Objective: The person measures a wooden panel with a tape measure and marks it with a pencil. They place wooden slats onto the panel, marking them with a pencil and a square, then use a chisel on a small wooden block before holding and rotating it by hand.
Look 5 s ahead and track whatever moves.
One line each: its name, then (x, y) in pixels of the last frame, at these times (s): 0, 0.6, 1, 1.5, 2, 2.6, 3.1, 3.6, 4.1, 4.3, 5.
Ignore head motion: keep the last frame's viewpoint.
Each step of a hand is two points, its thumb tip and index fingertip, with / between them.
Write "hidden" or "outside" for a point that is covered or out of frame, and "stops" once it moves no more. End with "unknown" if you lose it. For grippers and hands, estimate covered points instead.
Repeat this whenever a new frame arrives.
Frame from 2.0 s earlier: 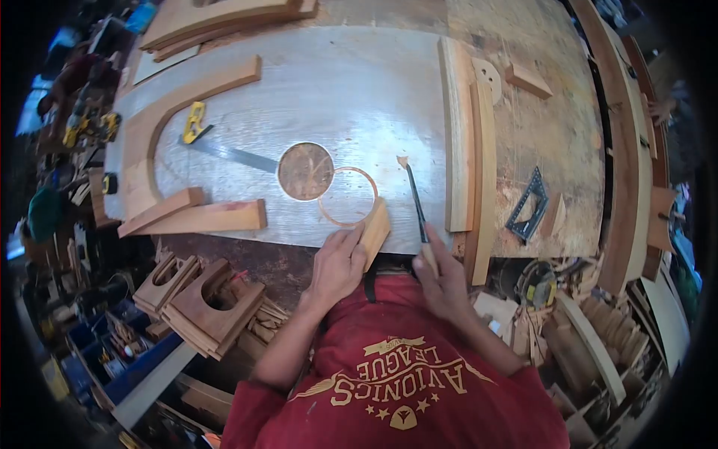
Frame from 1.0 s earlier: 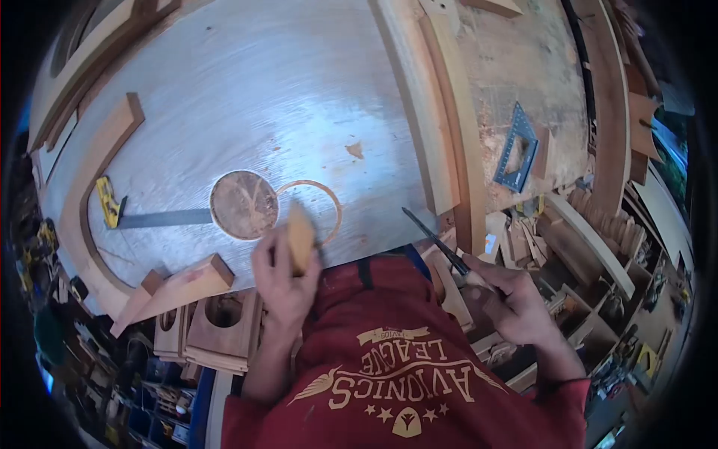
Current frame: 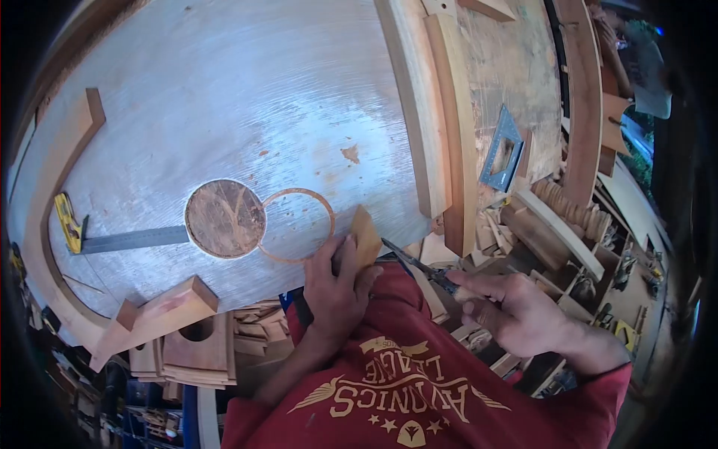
small wooden block: (362, 239) (358, 238) (358, 237) (355, 238) (355, 237) (359, 234) (363, 238) (396, 305) (368, 386) (374, 388) (372, 399)
wood-handled chisel: (440, 280) (449, 274) (458, 255) (454, 250) (453, 248) (452, 268) (447, 228) (427, 218) (388, 313) (377, 346) (378, 361)
left hand: (373, 267)/(352, 236) (365, 264)/(351, 239) (364, 262)/(349, 237) (363, 263)/(349, 242) (363, 264)/(348, 240) (364, 262)/(352, 240) (372, 264)/(351, 239) (411, 325)/(387, 297) (391, 386)/(358, 380) (393, 387)/(361, 385) (396, 396)/(362, 394)
right hand: (475, 309)/(455, 290) (453, 306)/(445, 278) (464, 284)/(456, 265) (445, 274)/(444, 257) (430, 270)/(433, 254) (456, 300)/(444, 275) (478, 270)/(457, 237) (430, 328)/(423, 283) (410, 369)/(389, 352) (401, 390)/(381, 368) (405, 395)/(393, 379)

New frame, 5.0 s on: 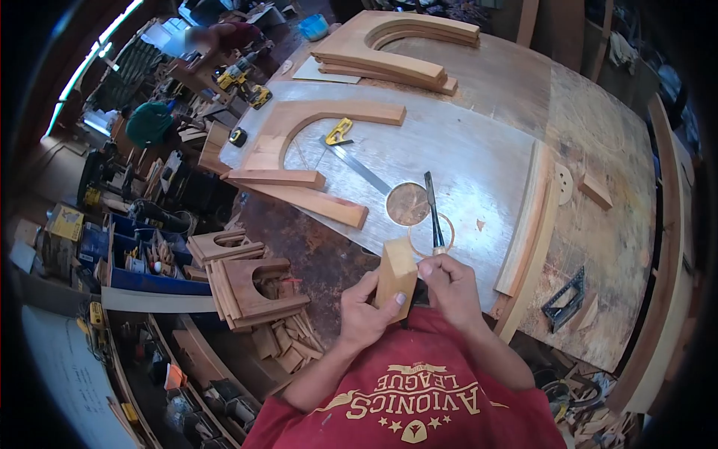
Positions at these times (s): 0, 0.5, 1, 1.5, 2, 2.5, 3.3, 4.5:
small wooden block: (396, 276) (392, 285) (401, 298) (400, 296) (352, 296) (194, 265) (282, 257) (334, 301)
wood-handled chisel: (436, 227) (421, 233) (432, 241) (439, 234) (481, 207) (466, 224) stops
left hand: (404, 295)/(397, 267) (403, 309)/(389, 274) (410, 317)/(399, 285) (407, 304)/(393, 280) (364, 298)/(363, 279) (198, 273)/(183, 227) (270, 251)/(277, 233) (324, 291)/(332, 288)
right hand: (422, 268)/(420, 272) (420, 272)/(417, 278) (424, 283)/(427, 286) (441, 272)/(439, 262) (478, 236)/(488, 216) (271, 166)/(266, 138) unknown

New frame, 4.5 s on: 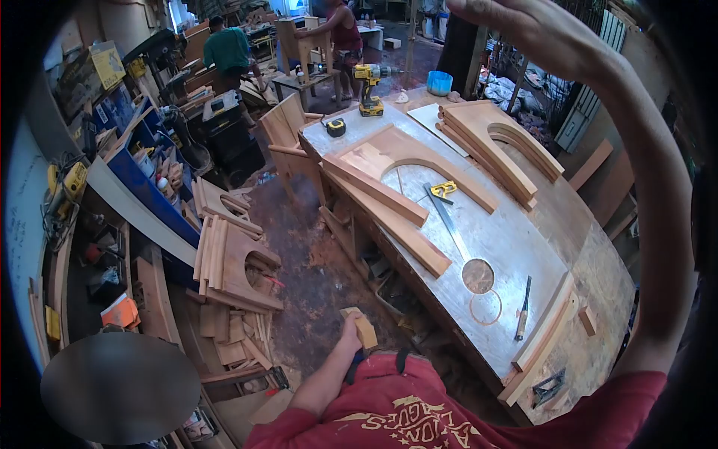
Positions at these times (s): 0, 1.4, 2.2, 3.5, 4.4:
small wooden block: (361, 328) (387, 327) (394, 314) (373, 315) (241, 290)
left hand: (359, 314)/(364, 315) (394, 314)/(398, 313) (368, 273)/(411, 286) (388, 309)/(376, 289) (250, 282)/(248, 269)
right hand: outside (500, 344)/(515, 332) (474, 318)/(485, 303) (420, 317)/(425, 293) (269, 277)/(271, 240)

